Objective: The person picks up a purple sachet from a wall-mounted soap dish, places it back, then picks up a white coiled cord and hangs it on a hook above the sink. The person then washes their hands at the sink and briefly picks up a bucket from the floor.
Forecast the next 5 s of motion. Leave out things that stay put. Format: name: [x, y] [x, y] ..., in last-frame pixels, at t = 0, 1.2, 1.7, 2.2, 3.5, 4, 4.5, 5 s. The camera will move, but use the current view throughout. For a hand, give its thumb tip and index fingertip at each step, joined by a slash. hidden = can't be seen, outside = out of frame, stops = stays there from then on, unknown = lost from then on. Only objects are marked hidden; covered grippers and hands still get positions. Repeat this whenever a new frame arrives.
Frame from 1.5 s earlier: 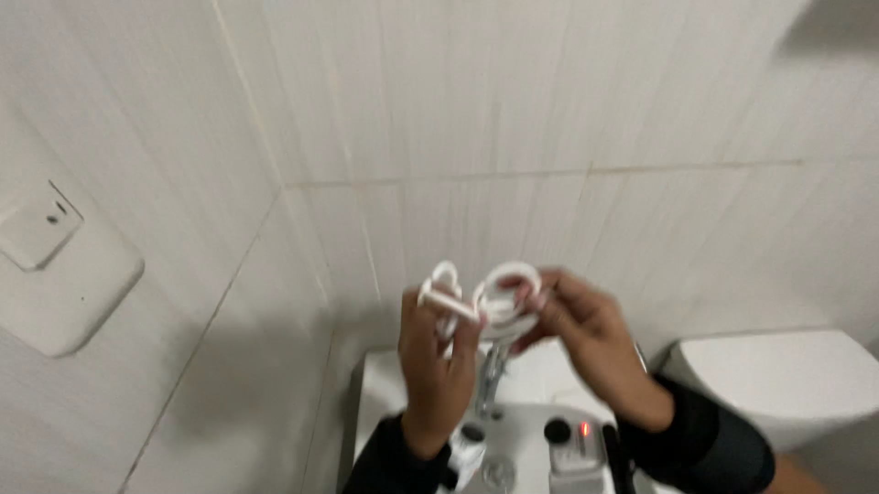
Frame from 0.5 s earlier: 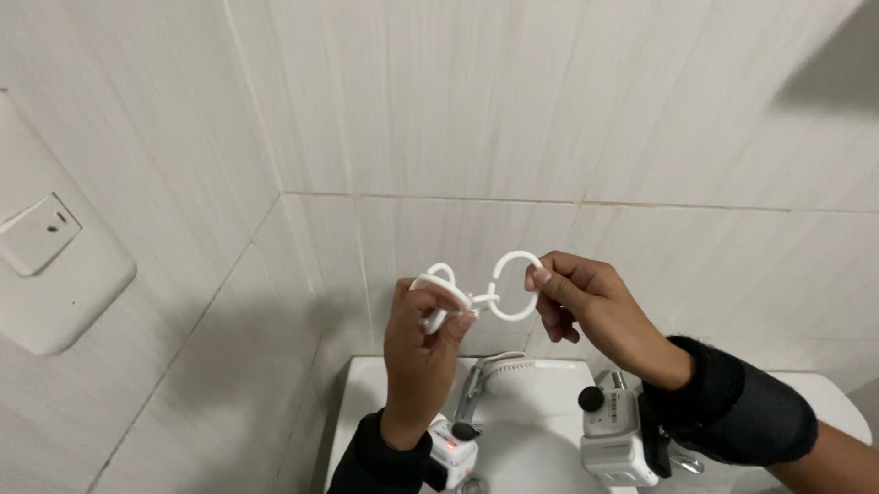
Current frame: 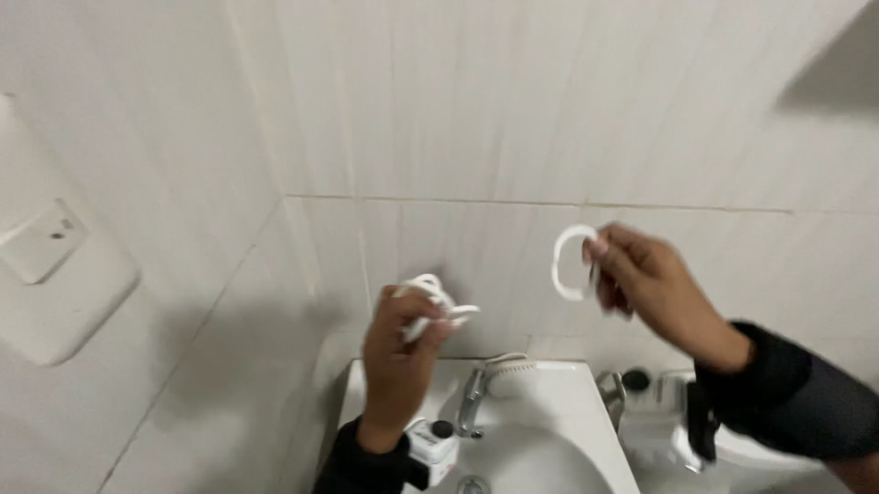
bunch of white plastic rings: [434, 303] hidden hidden [483, 183] [512, 8] [506, 31] [501, 51] [517, 57]
white plastic ring: [575, 262] hidden hidden hidden outside stops
white plastic ring: hidden hidden hidden hidden [554, 30] [516, 65] [520, 125] [507, 163]

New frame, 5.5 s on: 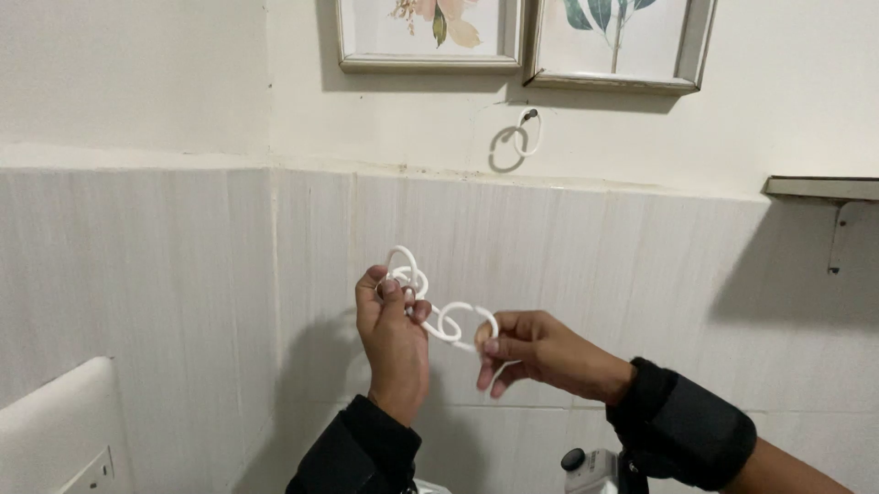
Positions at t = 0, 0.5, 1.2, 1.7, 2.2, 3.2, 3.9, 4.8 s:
bunch of white plastic rings: [412, 285] [423, 289] [428, 340] [435, 362] [427, 374] [414, 373] [403, 298] [391, 353]
white plastic ring: [468, 327] [484, 363] [539, 182] [553, 95] [548, 83] hidden hidden hidden
white plastic ring: hidden hidden hidden hidden hidden hidden [323, 243] [338, 302]
left hand: [391, 282]/[393, 274] [402, 281]/[404, 273] [398, 325]/[404, 314] [403, 348]/[412, 337] [400, 361]/[408, 352] [390, 354]/[400, 346] [382, 286]/[390, 269] [387, 334]/[395, 318]
right hand: [487, 339]/[483, 360] [496, 339]/[477, 333] [559, 176]/[554, 182] [560, 96]/[554, 114] [546, 90]/[548, 122] [534, 143]/[559, 119] [424, 278]/[416, 286] [423, 324]/[422, 330]

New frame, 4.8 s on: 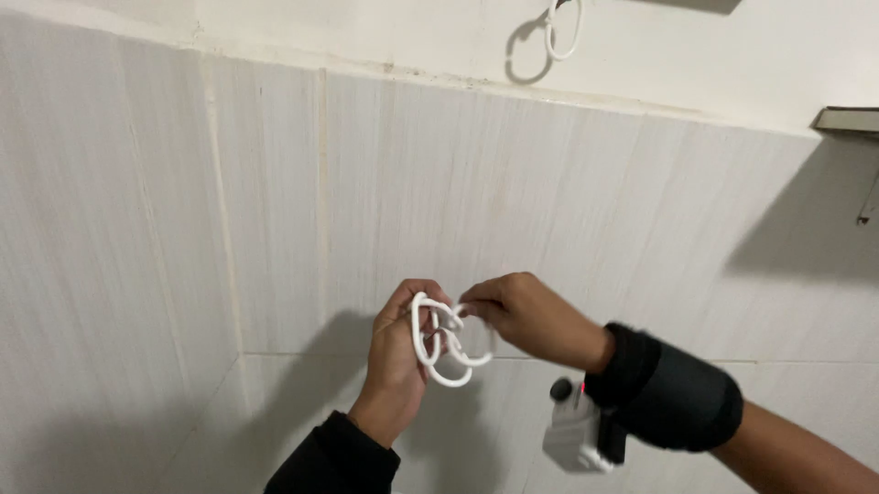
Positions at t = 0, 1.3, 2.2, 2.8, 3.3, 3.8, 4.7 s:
bunch of white plastic rings: [435, 338] [432, 387] [431, 326] [386, 320] [434, 394] [435, 407] [420, 369]
white plastic ring: [470, 335] outside outside stops
white plastic ring: hidden hidden [414, 235] [497, 187] [561, 20] outside outside
left hand: [428, 315]/[439, 299] [425, 358]/[434, 355] [425, 310]/[427, 278] [379, 301]/[385, 279] [420, 376]/[434, 368] [425, 396]/[436, 393] [422, 343]/[410, 275]
right hand: [470, 305]/[464, 308] [585, 36]/[578, 37] [469, 260]/[460, 256] [549, 224]/[534, 236] [575, 51]/[567, 55] [577, 6]/[571, 16] [434, 345]/[426, 333]

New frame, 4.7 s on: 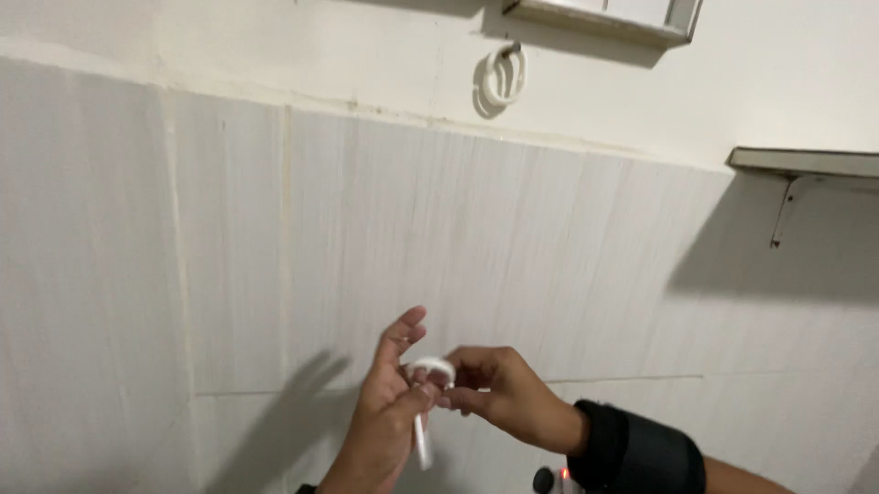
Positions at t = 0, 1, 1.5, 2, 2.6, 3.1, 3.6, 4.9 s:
bunch of white plastic rings: [424, 419] [426, 464] [412, 440] [410, 352] [515, 79] [543, 52] [531, 73] hidden
white plastic ring: [433, 373] [556, 44] [495, 47] [495, 47] [495, 47] [495, 47] [495, 47] hidden
left hand: [428, 392]/[414, 316] [446, 444]/[436, 371] [416, 443]/[413, 335] [393, 341]/[374, 237] [409, 429]/[382, 325] [399, 377]/[401, 370] [406, 454]/[400, 395] outside
right hand: [442, 394]/[432, 380] [579, 51]/[581, 65] [563, 145]/[573, 131] [427, 339]/[410, 349] [522, 105]/[516, 103] [552, 74]/[550, 74] [541, 102]/[577, 65] outside

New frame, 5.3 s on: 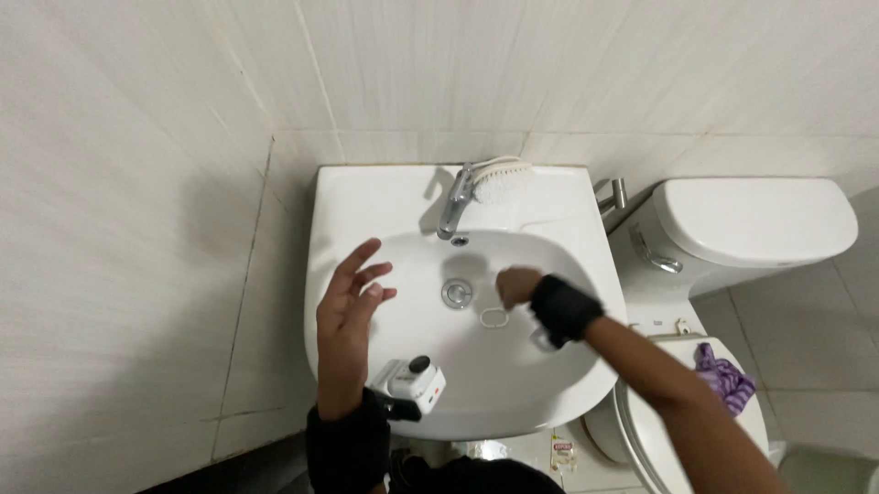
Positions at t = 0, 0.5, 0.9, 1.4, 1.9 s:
left hand: [375, 287]/[371, 245] [367, 315]/[364, 270] [367, 277]/[362, 245] [370, 263]/[361, 241] [352, 244]/[348, 231]
right hand: [510, 308]/[509, 298] [506, 336]/[507, 331] [514, 356]/[510, 345] [519, 375]/[514, 367] [517, 372]/[516, 368]

